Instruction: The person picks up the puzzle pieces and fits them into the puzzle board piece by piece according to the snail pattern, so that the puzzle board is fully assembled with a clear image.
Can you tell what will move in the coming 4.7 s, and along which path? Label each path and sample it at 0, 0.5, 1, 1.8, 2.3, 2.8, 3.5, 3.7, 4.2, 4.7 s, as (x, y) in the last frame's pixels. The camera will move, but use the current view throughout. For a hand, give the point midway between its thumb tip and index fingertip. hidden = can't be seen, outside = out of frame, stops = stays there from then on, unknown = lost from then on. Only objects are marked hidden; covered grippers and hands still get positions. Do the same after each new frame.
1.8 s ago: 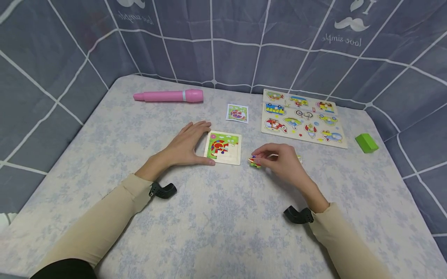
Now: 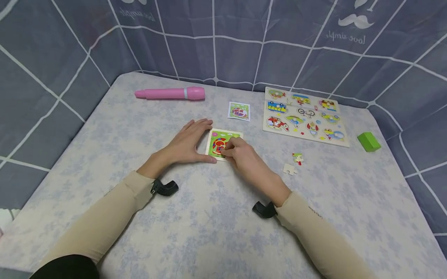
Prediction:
green and white snail head puzzle piece: (298, 158) (298, 158) (300, 157) (302, 156) (308, 155) (289, 150) (237, 143) (235, 143) (234, 146) (234, 146)
right hand: (220, 155) (245, 148) (289, 148) (297, 158) (304, 151) (287, 146) (235, 142) (233, 142) (230, 145) (232, 149)

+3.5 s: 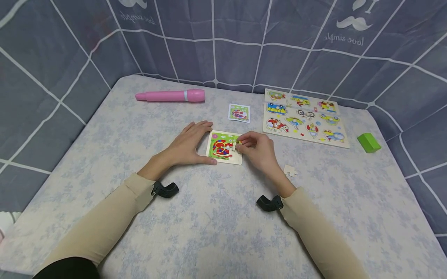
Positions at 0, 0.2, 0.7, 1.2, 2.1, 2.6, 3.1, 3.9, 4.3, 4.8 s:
green and red corner puzzle piece: (290, 170) (290, 170) (290, 170) (290, 170) (290, 169) (290, 169) (291, 163) (297, 157) (290, 163) (290, 159)
right hand: (235, 144) (233, 144) (230, 146) (232, 150) (284, 166) (287, 170) (289, 158) stops

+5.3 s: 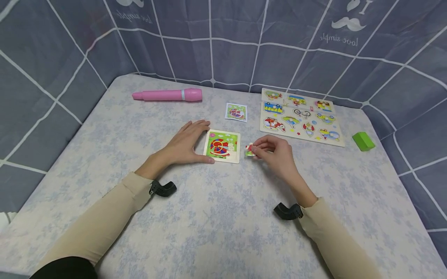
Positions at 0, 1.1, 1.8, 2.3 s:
green and red corner puzzle piece: (250, 151) (232, 155) (233, 157) (235, 158)
right hand: (251, 148) (231, 152) (280, 151) (279, 154)

